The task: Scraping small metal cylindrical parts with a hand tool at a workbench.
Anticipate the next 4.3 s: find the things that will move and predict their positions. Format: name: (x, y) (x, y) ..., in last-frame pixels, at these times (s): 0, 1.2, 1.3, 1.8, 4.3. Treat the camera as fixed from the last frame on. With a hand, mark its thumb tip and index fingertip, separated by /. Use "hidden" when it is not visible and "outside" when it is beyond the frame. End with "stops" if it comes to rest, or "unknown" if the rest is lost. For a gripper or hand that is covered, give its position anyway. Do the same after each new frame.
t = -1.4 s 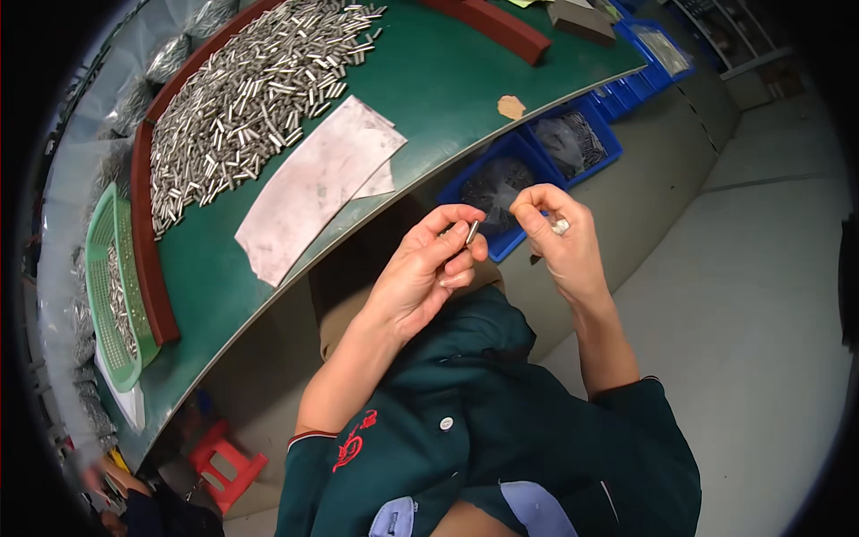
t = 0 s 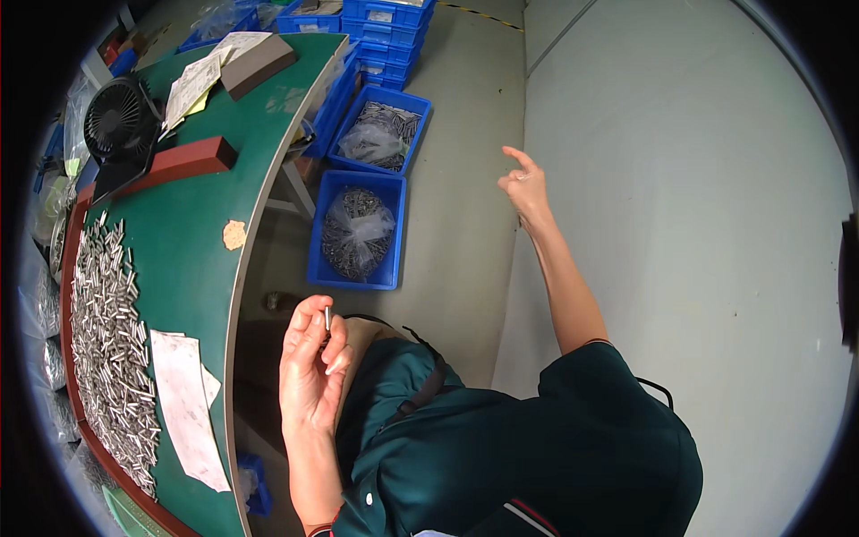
scraper blade with taped handle: hidden (331, 272) (275, 315) (151, 448) hidden
small metal pin: (327, 318) (286, 351) (257, 382) (182, 452) (193, 434)
left hand: (312, 318)/(320, 301) (276, 355)/(290, 333) (256, 389)/(268, 369) (185, 454)/(174, 441) (199, 443)/(195, 446)
right hand: (503, 173)/(504, 155) (305, 217)/(304, 211) (253, 264)/(250, 251) (120, 395)/(125, 400) (111, 417)/(153, 444)

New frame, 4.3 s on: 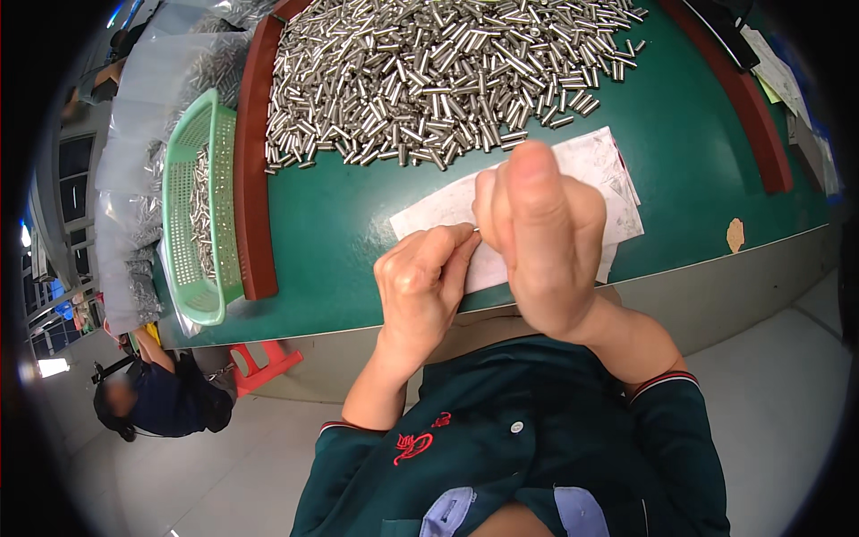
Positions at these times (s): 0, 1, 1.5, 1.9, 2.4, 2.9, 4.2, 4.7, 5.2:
scraper blade with taped handle: hidden (490, 247) (489, 250) (485, 243) (487, 235) (488, 236) (514, 224) (505, 228) (497, 232)
small metal pin: (475, 230) (413, 220) hidden hidden hidden hidden hidden hidden hidden
pair of small metal pins: hidden hidden hidden hidden hidden (375, 169) (471, 227) (470, 225) (439, 208)
left hand: (465, 242)/(460, 241) (397, 218)/(419, 200) (236, 230)/(255, 216) (206, 200)/(185, 192) (370, 174)/(363, 160) (368, 179)/(364, 168) (467, 236)/(459, 229) (468, 234)/(463, 226) (434, 218)/(445, 201)
right hand: (542, 140)/(526, 248) (562, 159)/(549, 250) (556, 205)/(546, 281) (560, 206)/(552, 278) (590, 194)/(565, 276) (596, 192)/(570, 272) (596, 106)/(583, 206) (516, 142)/(516, 239) (563, 125)/(555, 227)

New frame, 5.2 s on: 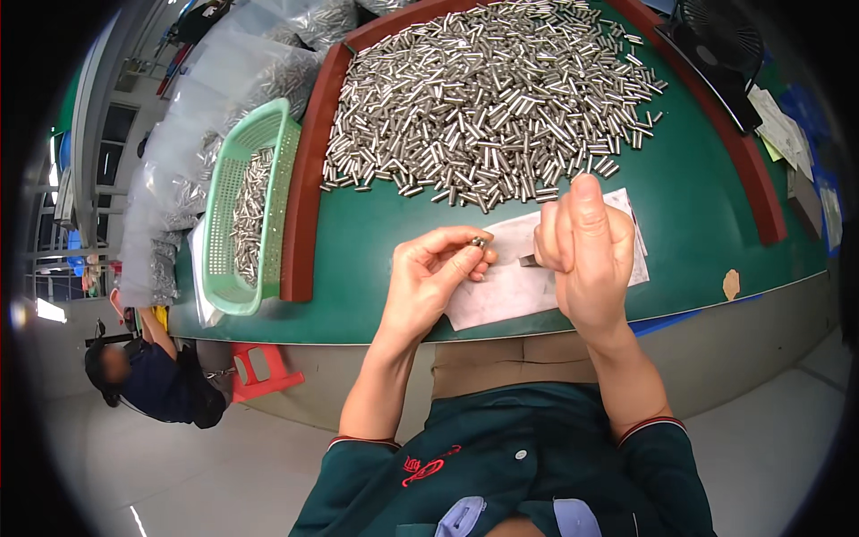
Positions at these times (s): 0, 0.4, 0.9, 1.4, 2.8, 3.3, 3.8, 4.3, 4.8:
pair of small metal pins: (478, 243) (476, 242) (467, 236) (503, 260) (508, 269) (501, 271) (495, 252) (475, 236) (468, 228)
left hand: (473, 251)/(484, 238) (475, 248)/(482, 237) (461, 235)/(481, 234) (489, 274)/(496, 256) (492, 278)/(497, 271) (495, 277)/(495, 268) (485, 258)/(486, 255) (461, 226)/(482, 229) (453, 216)/(481, 219)

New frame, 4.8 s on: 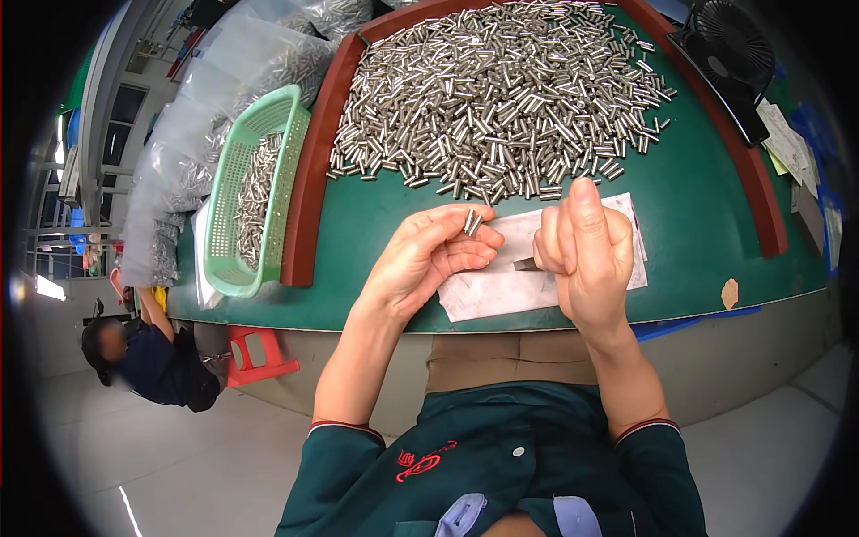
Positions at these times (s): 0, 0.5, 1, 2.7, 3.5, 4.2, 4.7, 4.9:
scraper blade with taped handle: (528, 264) (528, 264) hidden (531, 264) (393, 390) (400, 388) stops
small metal pin: hidden hidden (471, 199) (460, 221) (385, 359) (404, 363) (409, 362) (412, 362)
left hand: (457, 211)/(484, 215) (440, 201)/(467, 214) (467, 206)/(458, 196) (448, 206)/(464, 209) (374, 354)/(390, 350) (393, 356)/(408, 353) stops

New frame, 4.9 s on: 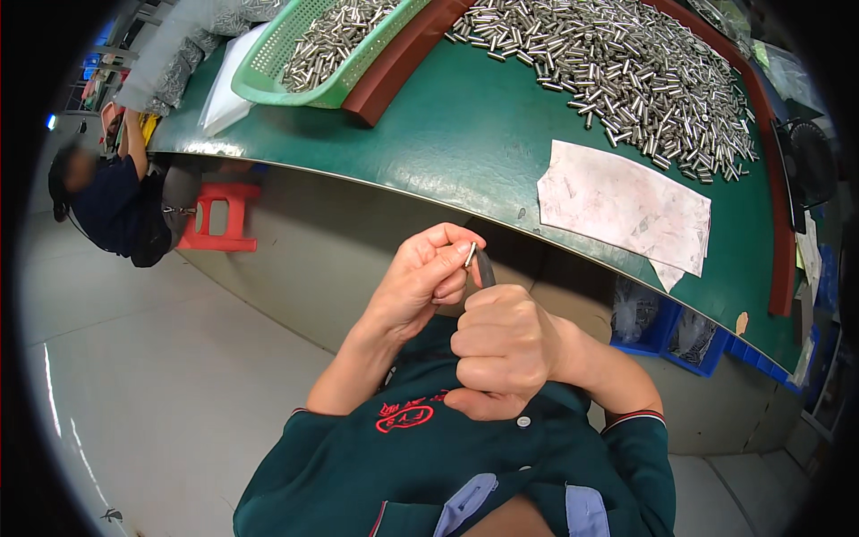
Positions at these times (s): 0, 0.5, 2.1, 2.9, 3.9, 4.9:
scraper blade with taped handle: (486, 273) (490, 275) (713, 215) stops
long flat metal file: hidden hidden hidden hidden (751, 428) (714, 172)
small metal pin: (470, 255) (477, 258) (640, 121) (603, 71) (629, 118) (636, 117)
left hand: (460, 242)/(476, 247) (468, 247)/(482, 253) (636, 108)/(647, 112) (592, 59)/(615, 65) (619, 105)/(630, 106) (634, 112)/(644, 118)
right hand: (450, 389)/(498, 369) (439, 389)/(495, 372) (666, 274)/(684, 263) (726, 321)/(731, 319) (723, 424)/(729, 405) (729, 220)/(710, 216)

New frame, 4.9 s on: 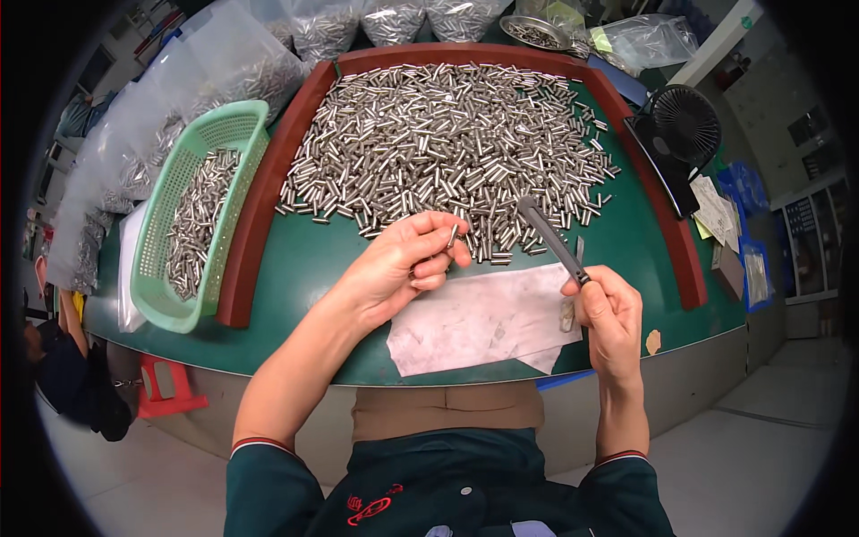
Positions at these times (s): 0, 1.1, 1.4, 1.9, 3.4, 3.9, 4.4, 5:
long flat metal file: (554, 243) (551, 250) (516, 258) (511, 258) (510, 257) (513, 257) (521, 253) (515, 261)
right hand: (583, 285)/(564, 289) (580, 287)/(564, 281) (548, 285)/(545, 258) (544, 285)/(538, 260) (542, 287)/(540, 257) (544, 287)/(544, 258) (554, 283)/(553, 256) (547, 290)/(546, 263)

